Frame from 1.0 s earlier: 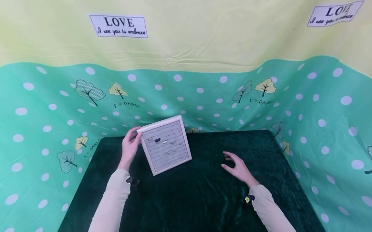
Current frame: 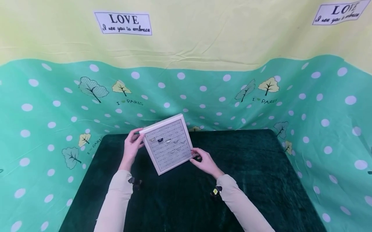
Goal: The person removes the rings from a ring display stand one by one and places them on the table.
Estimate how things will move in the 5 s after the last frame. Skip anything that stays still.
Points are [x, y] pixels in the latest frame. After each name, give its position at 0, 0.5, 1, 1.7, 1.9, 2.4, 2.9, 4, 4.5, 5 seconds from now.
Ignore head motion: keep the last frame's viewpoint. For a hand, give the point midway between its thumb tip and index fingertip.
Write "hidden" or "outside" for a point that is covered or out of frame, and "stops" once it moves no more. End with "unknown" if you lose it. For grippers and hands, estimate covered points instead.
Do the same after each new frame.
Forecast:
thin gold ring: [153, 140] [153, 140] [153, 140] [153, 140] [152, 140] [152, 140] [153, 139] [181, 141] [193, 146] [207, 150]
right hand: [188, 155] [174, 149] [162, 141] [149, 141] [148, 142] [149, 142] [150, 143] [180, 143] [192, 147] [205, 150]

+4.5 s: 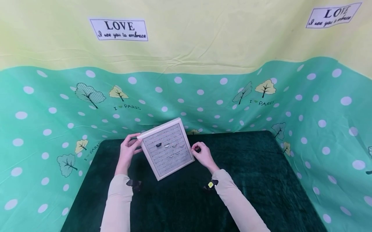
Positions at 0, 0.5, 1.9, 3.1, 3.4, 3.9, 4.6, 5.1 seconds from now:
thin gold ring: [191, 150] [206, 153] [226, 155] hidden hidden [226, 155] stops
right hand: [190, 151] [204, 154] [224, 157] [218, 154] [211, 153] [197, 150] [178, 143] [169, 144]

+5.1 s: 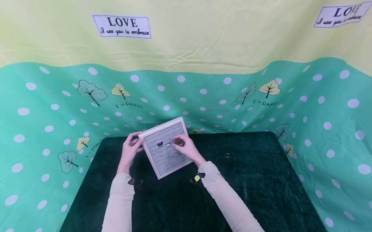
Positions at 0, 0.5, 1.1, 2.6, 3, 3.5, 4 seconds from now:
wide black ring: [160, 144] [160, 144] [160, 144] [164, 144] [168, 147] [171, 147] [180, 148]
right hand: [170, 143] [160, 146] [157, 146] [162, 146] [165, 149] [169, 150] [178, 151]

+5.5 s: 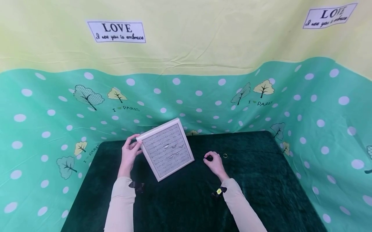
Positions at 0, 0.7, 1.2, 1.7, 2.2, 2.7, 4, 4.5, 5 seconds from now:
wide black ring: [205, 159] [217, 159] [227, 161] [231, 157] stops
right hand: [203, 160] [216, 161] [226, 162] [230, 158] [231, 158] [232, 160] [203, 159] [188, 160] [179, 154]

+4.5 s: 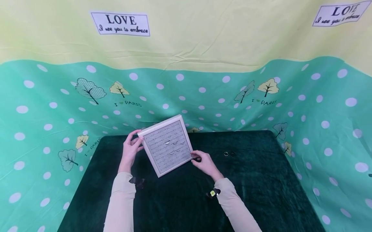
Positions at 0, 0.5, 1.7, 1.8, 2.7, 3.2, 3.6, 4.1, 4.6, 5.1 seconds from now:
silver band ring: [167, 143] [167, 143] [167, 143] [167, 143] [167, 144] [169, 143] [172, 145] [179, 147] [188, 148] [195, 152]
right hand: [189, 158] [180, 151] [165, 145] [165, 146] [166, 145] [168, 145] [170, 146] [176, 147] [185, 149] [193, 152]

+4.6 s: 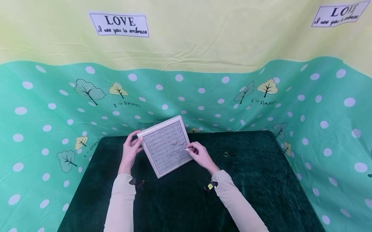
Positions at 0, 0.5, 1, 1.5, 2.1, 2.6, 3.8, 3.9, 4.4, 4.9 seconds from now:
silver band ring: [187, 149] [195, 152] [204, 155] [216, 156] [235, 160] [240, 159] [239, 155] stops
right hand: [184, 150] [193, 153] [202, 156] [215, 158] [235, 161] [240, 160] [234, 155] [231, 154] [214, 155] [199, 151]

